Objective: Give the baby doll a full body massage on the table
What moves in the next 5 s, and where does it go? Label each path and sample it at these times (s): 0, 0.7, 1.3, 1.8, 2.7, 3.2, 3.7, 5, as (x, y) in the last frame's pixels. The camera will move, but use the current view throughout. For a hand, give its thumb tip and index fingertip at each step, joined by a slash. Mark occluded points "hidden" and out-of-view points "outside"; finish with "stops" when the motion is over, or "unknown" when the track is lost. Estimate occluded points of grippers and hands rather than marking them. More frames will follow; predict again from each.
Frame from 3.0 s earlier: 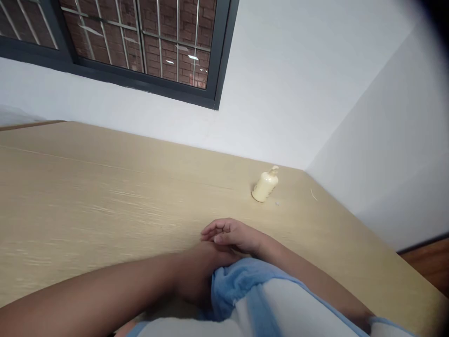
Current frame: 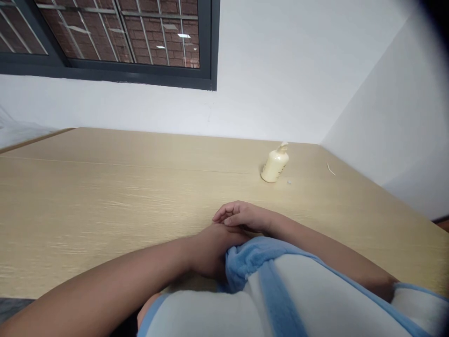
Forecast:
baby doll in blue overalls: (279, 290) (279, 289) (280, 289) (281, 288) (269, 254) (262, 236) (230, 198) (224, 196)
left hand: (243, 279)/(267, 252) (242, 280)/(264, 255) (242, 280)/(258, 256) (243, 278)/(263, 257) unknown
right hand: (226, 225)/(216, 220) (233, 229)/(218, 222) (237, 230)/(220, 223) (222, 224)/(222, 226) (226, 222)/(222, 220) unknown

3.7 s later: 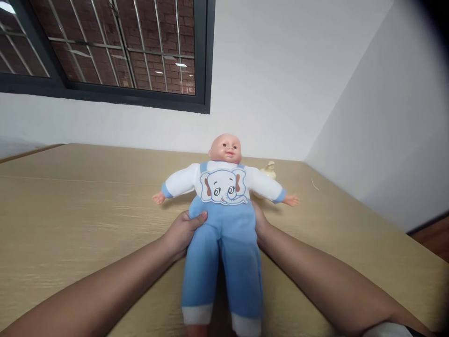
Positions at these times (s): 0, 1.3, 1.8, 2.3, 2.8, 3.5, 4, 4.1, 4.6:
baby doll in blue overalls: (223, 215) (217, 213) (217, 214) (215, 231) (214, 233) (213, 246) stops
left hand: (210, 211)/(216, 208) (206, 207)/(197, 202) (203, 206)/(198, 200) (203, 204)/(206, 198) (207, 210)/(203, 208) (201, 167)/(202, 175) (220, 183)/(216, 181) stops
right hand: (237, 193)/(223, 196) (228, 205)/(233, 199) (233, 202)/(235, 197) (231, 205)/(229, 199) (227, 211)/(230, 205) (231, 174)/(231, 176) unknown

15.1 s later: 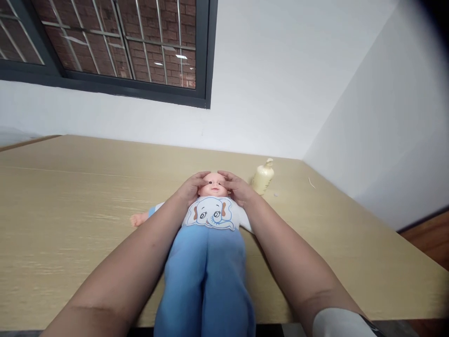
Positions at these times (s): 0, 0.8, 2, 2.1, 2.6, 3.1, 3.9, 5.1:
baby doll in blue overalls: (208, 239) (208, 239) (211, 230) stops
left hand: (212, 184)/(212, 174) (214, 194)/(215, 174) (215, 186)/(208, 170) (216, 188)/(209, 169) (211, 188)/(209, 171) stops

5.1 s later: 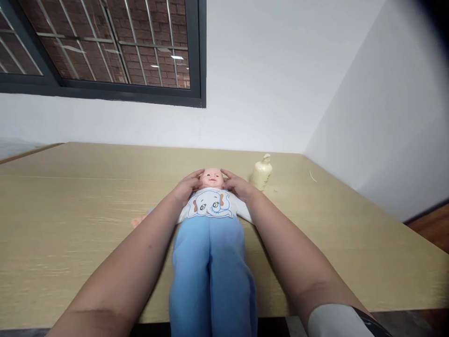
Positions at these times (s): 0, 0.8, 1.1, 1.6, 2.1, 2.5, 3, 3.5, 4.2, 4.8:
baby doll in blue overalls: (210, 229) (211, 229) (211, 229) (211, 229) (211, 228) (211, 228) (211, 228) (210, 223) (210, 218) (209, 216)
left hand: (209, 184)/(209, 171) (214, 188)/(208, 171) (211, 186)/(205, 171) (210, 181)/(207, 170) (213, 186)/(205, 169) (205, 178)/(205, 171) (214, 186)/(205, 169) (208, 182)/(203, 175) (204, 180)/(194, 181) (194, 168)/(194, 173)
right hand: (221, 187)/(218, 170) (212, 191)/(215, 173) (213, 189)/(214, 173) (217, 182)/(215, 172) (212, 189)/(215, 173) (218, 184)/(216, 171) (211, 188)/(217, 169) (217, 182)/(215, 173) (231, 200)/(220, 185) (232, 184)/(228, 180)

